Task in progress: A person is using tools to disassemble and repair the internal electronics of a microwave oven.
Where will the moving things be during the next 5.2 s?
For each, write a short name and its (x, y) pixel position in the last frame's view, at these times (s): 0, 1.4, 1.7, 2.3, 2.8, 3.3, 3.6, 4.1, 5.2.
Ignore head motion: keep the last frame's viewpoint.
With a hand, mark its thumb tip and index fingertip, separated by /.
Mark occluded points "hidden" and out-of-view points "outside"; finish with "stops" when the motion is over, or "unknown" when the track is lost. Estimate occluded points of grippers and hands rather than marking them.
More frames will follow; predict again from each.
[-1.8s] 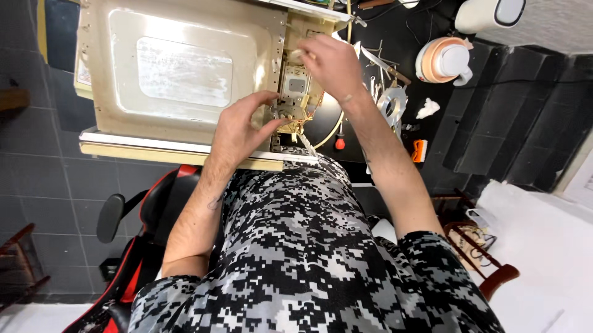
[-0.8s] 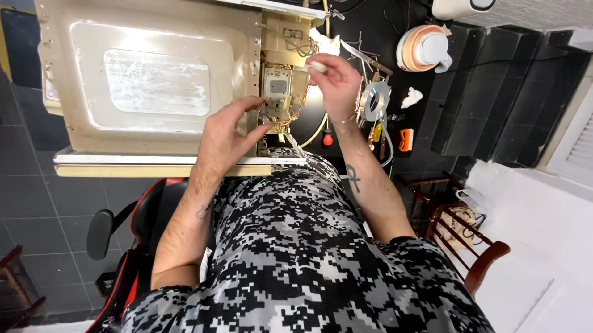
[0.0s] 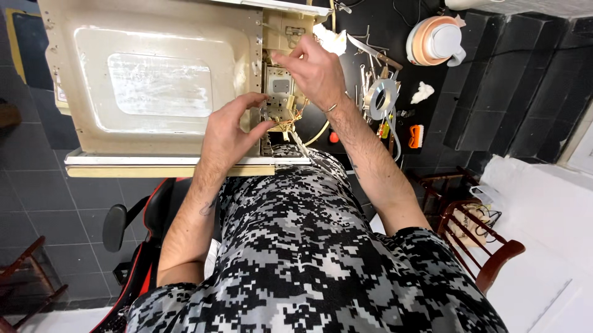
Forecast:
white connector on blue wires: (276, 57) (279, 69) stops
cream connector on orange and yellow wires: (290, 103) (290, 103) (289, 102) (290, 106) (291, 109) (287, 107) (289, 107) (293, 112) (295, 134)
left hand: (273, 124)/(263, 96) (263, 131)/(259, 95) (259, 139)/(260, 105) (288, 152)/(285, 125) (286, 149)/(284, 127) (286, 150)/(283, 128) (286, 151)/(284, 129) (286, 152)/(283, 129) (282, 158)/(284, 128)
right hand: (283, 59)/(275, 53) (293, 74)/(293, 61) (289, 108)/(290, 87) (294, 96)/(288, 95) (294, 101)/(288, 97) (303, 104)/(296, 87) (287, 114)/(287, 104) (291, 117)/(298, 102) (298, 135)/(300, 129)

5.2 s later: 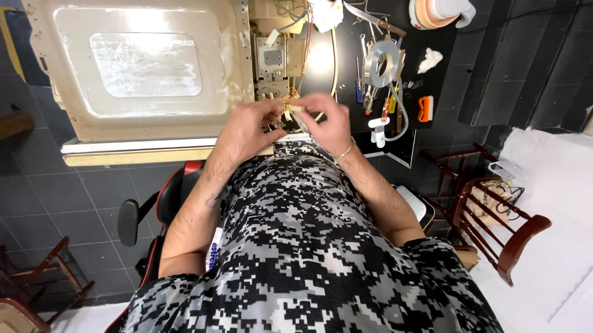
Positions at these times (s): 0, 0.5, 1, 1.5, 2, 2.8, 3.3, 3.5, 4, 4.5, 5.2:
small round metal thermostat: (275, 120) (283, 124) (295, 152) (287, 145) (280, 117) (272, 55) (271, 54) (273, 55) (274, 58) (277, 60) (264, 51)
cream connector on orange and yellow wires: (295, 107) (288, 72) stops
left hand: (283, 134)/(282, 102) (288, 145)/(279, 103) (298, 175)/(290, 134) (292, 166)/(286, 129) (288, 131)/(284, 104) (272, 67)/(266, 40) (275, 66)/(263, 45) (274, 69)/(263, 48) (278, 73)/(265, 49) (277, 80)/(269, 58) (301, 104)/(298, 87)
right hand: (297, 109)/(299, 100) (290, 106)/(279, 99) (301, 153)/(293, 139) (289, 148)/(293, 135) (286, 122)/(284, 111) (281, 54)/(278, 46) (277, 55)/(275, 48) (278, 54)/(276, 51) (287, 57)/(285, 51) (334, 115)/(337, 115) (340, 109)/(347, 104)

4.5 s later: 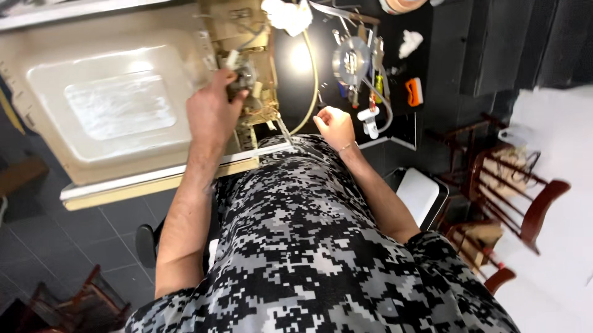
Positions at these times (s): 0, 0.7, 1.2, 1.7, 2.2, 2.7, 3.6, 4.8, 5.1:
red-handled stubby screwdriver: (321, 100) (321, 100) (325, 99) (322, 108) (318, 118) (314, 131) (275, 150) (271, 151) (269, 151)
small round metal thermostat: (245, 78) (231, 73) stops
left hand: (247, 98)/(234, 80) (268, 120)/(261, 105) (266, 141)/(258, 127) (255, 140)/(248, 127) (245, 142)/(236, 126) (250, 144)/(252, 134) (251, 153)/(245, 136) (237, 129)/(234, 119) (237, 130)/(233, 118)
right hand: (315, 118)/(319, 117) (324, 110)/(329, 103) (326, 109)/(330, 100) (322, 83)/(323, 83) (328, 86)/(329, 89) (299, 126)/(301, 127) (250, 145)/(247, 149) (251, 151)/(242, 140) (250, 151)/(240, 141)

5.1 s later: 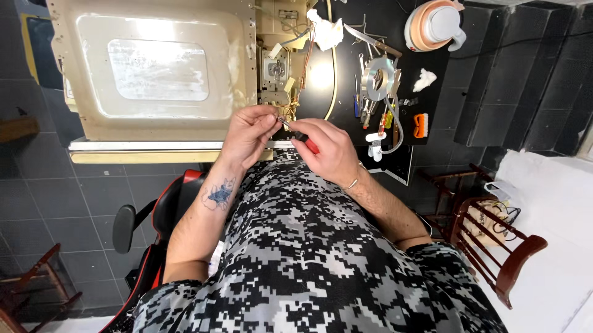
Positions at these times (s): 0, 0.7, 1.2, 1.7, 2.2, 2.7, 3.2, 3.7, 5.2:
red-handled stubby screwdriver: (308, 142) (307, 141) (311, 128) (310, 78) (302, 75) (303, 78) hidden hidden hidden
left hand: (274, 120)/(273, 109) (273, 118)/(274, 106) (283, 105)/(277, 90) (276, 83)/(284, 56) (278, 78)/(284, 54) (283, 73)/(275, 66) (281, 73)/(273, 66) (280, 73)/(274, 70) (277, 74)/(273, 73)
right hand: (294, 137)/(289, 125) (292, 137)/(288, 122) (302, 128)/(290, 100) (308, 77)/(294, 64) (306, 76)/(290, 67) (304, 78)/(291, 69) (303, 75)/(288, 69) (303, 74)/(289, 72) (288, 69)/(295, 58)

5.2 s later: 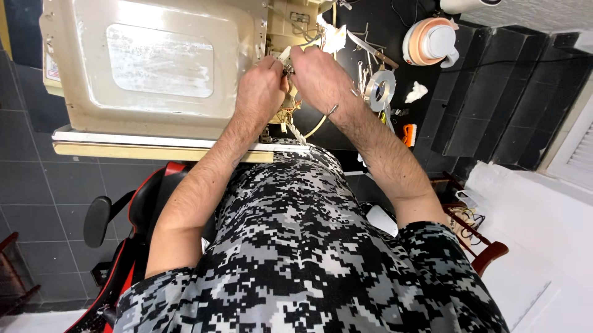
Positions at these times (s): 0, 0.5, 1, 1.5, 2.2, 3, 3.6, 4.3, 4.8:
left hand: (280, 79)/(276, 77) (281, 77)/(276, 76) (282, 78)/(276, 76) (282, 78)/(276, 76) (279, 75)/(277, 74) (285, 73)/(279, 74) (281, 75)/(277, 74) (279, 86)/(281, 65) (277, 81)/(284, 62)
right hand: (293, 76)/(301, 67) (300, 74)/(298, 63) (294, 77)/(306, 64) (292, 76)/(305, 60) (289, 73)/(301, 62) (303, 79)/(305, 69) (297, 79)/(306, 66) (295, 80)/(305, 64) (284, 69)/(312, 69)

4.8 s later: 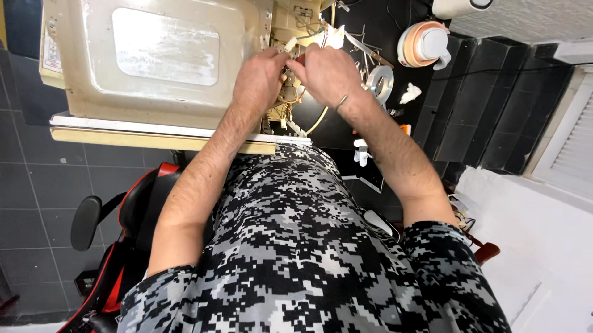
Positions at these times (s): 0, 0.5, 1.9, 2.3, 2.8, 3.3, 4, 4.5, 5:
red-handled stubby screwdriver: (298, 61) (297, 64) hidden hidden hidden hidden hidden (299, 62) (348, 72)
left hand: (279, 74)/(287, 56) (281, 71)/(284, 67) (277, 64)/(280, 69) (278, 63)/(278, 69) (291, 72)/(276, 73) (281, 70)/(279, 67) (282, 68)/(283, 63) (283, 74)/(283, 61) (290, 71)/(284, 68)
right hand: (288, 61)/(315, 62) (297, 76)/(306, 61) (291, 66)/(313, 64) (294, 67)/(301, 59) (288, 67)/(301, 56) (280, 61)/(300, 57) (293, 73)/(286, 59) (312, 65)/(296, 62) (346, 74)/(335, 68)

